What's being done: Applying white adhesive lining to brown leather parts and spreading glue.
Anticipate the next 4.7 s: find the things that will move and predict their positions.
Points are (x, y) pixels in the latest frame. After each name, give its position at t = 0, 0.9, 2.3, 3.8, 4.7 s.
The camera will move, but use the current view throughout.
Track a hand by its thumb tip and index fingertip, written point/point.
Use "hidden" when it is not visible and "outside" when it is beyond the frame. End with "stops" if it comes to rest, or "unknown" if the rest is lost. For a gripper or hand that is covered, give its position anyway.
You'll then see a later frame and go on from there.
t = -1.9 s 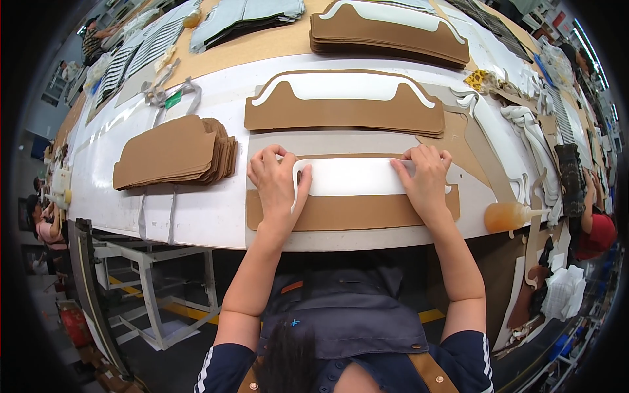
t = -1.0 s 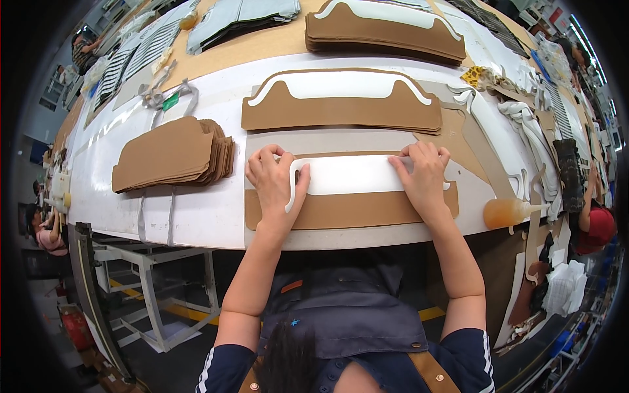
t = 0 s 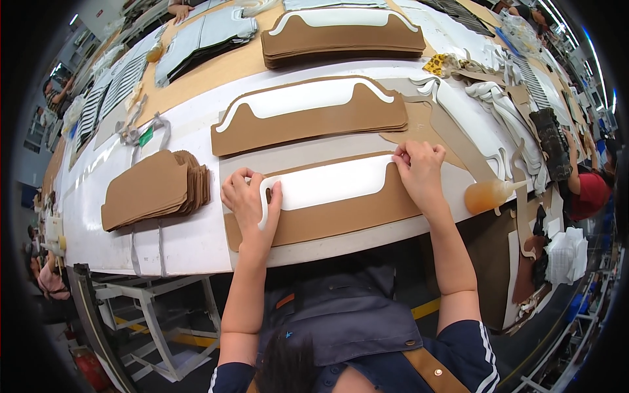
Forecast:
left hand: (277, 187)/(262, 178) (382, 187)/(386, 160) (388, 189)/(402, 170) (317, 209)/(303, 181) (243, 207)/(231, 193)
right hand: (396, 157)/(400, 157) (408, 173)/(413, 162) (420, 199)/(421, 185) (432, 196)/(432, 184) (285, 204)/(270, 191)

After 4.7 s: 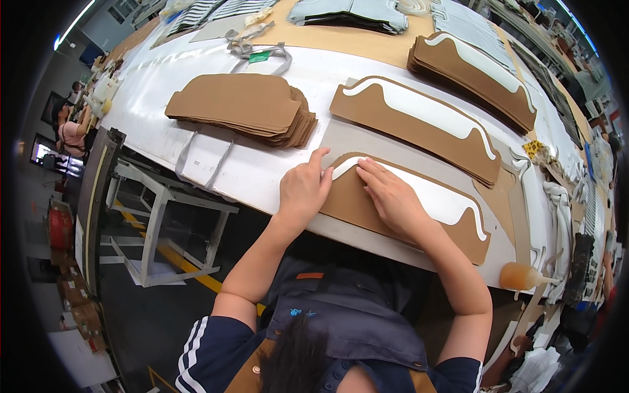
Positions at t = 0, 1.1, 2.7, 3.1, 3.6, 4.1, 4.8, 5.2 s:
white lining strip: (421, 194) (413, 190) (412, 194) (411, 191) (419, 193) (408, 191) stops
left hand: (328, 170)/(323, 152) (324, 203)/(327, 177) (323, 204)/(325, 179) (320, 199)/(322, 174) (327, 195)/(329, 169) (375, 199)/(379, 166) (374, 244)/(384, 203) (367, 250)/(376, 240)
right hand: (370, 189)/(363, 171) (355, 193)/(339, 179) (350, 199)/(337, 178) (348, 195)/(336, 175) (362, 198)/(356, 177) (403, 224)/(434, 187) (443, 229)/(464, 210) (436, 196)/(438, 184)

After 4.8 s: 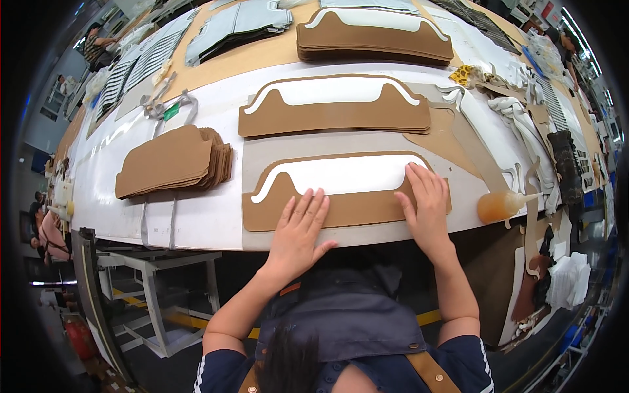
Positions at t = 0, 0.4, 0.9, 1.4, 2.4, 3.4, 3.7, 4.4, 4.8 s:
white lining strip: (346, 175) (338, 177) (340, 176) (336, 132) (335, 89) stops
brown leather panel: (349, 207) (337, 209) (337, 208) (335, 166) (336, 113) stops
amber glue squeeze bottle: (499, 206) (499, 206) (499, 206) (499, 206) (499, 206) (501, 204) (490, 215) (485, 216) (485, 216)
left hand: (332, 238)/(323, 196) (325, 248)/(329, 234) (322, 245)/(326, 236) (279, 220)/(282, 208) (282, 215)/(282, 200) (269, 217)/(281, 210) stops
right hand: (395, 196)/(408, 168) (374, 167)/(371, 156) (373, 158)/(374, 153) (372, 109)/(372, 108) (406, 159)/(402, 142) (510, 220)/(520, 197) (497, 222)/(512, 213) (494, 220)/(506, 214) (492, 221)/(506, 214)

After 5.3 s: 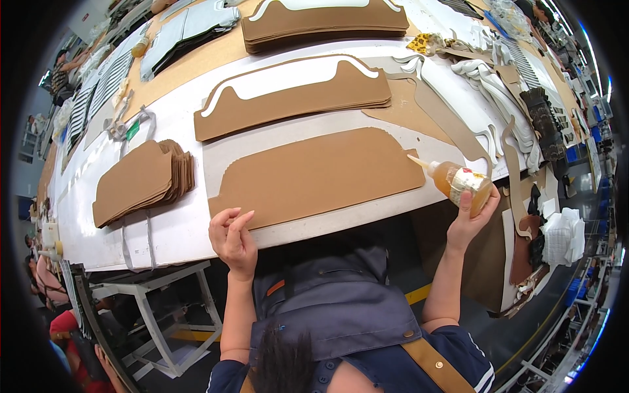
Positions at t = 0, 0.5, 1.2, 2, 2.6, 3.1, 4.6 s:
amber glue squeeze bottle: (460, 184) (446, 179) (431, 163) (382, 165) (338, 169) (303, 173) (260, 183)
left hand: (241, 221)/(248, 213) (239, 222)/(249, 213) (238, 225)/(249, 215) (195, 227)/(197, 216) (199, 227)/(200, 215) stops
right hand: (467, 190)/(484, 180) (451, 187)/(472, 175) (435, 170)/(457, 156) unknown

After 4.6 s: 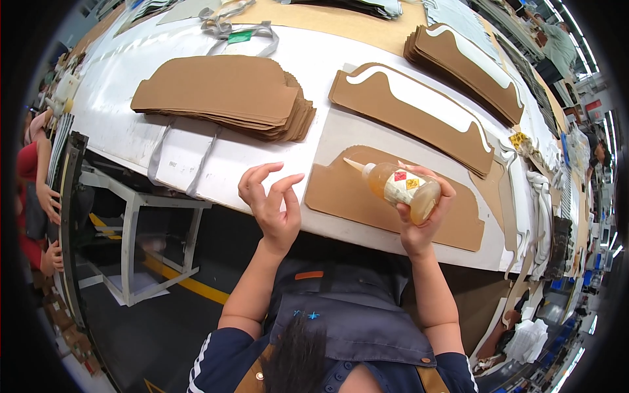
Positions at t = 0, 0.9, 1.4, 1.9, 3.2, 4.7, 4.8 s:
amber glue squeeze bottle: (403, 189) (391, 200) (520, 242) (510, 263) stops
left hand: (287, 185)/(299, 177) (284, 184)/(295, 175) (283, 184)/(293, 175) (294, 180)/(301, 165) (345, 195)/(356, 176) (360, 174)/(364, 152) (363, 170)/(362, 150)
right hand: (388, 203)/(428, 176) (391, 223)/(425, 185) (531, 254)/(524, 232) (503, 258)/(505, 249) (470, 264)/(460, 253) (465, 256)/(457, 247) (465, 256)/(457, 247)

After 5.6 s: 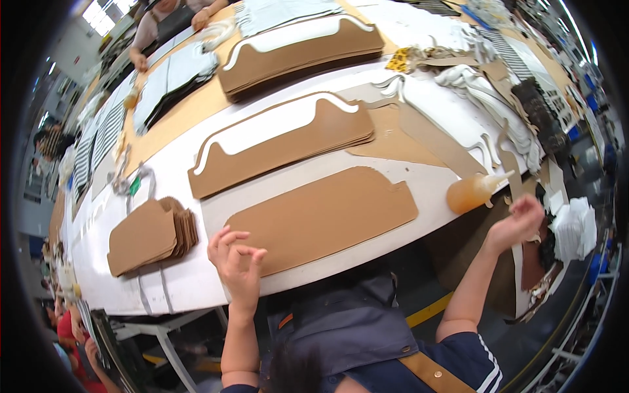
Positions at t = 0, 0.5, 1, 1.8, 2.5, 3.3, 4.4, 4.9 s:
white lining strip: (442, 112) (442, 112) (439, 113) (459, 106) (474, 88) (284, 257) (301, 211) (298, 213)
left hand: (264, 252)/(254, 253) (305, 260)/(296, 235) (301, 258)/(295, 236) (292, 253)/(288, 233) (286, 250)/(286, 233) (203, 289)/(220, 244) (260, 233)/(269, 213) (261, 236)/(267, 213)
right hand: (532, 204)/(518, 196) (465, 140)/(472, 132) (459, 138)/(467, 129) (482, 108)/(484, 107) (498, 84)/(498, 85) (346, 252)/(341, 244) (358, 187)/(337, 186) (357, 189)/(336, 188)

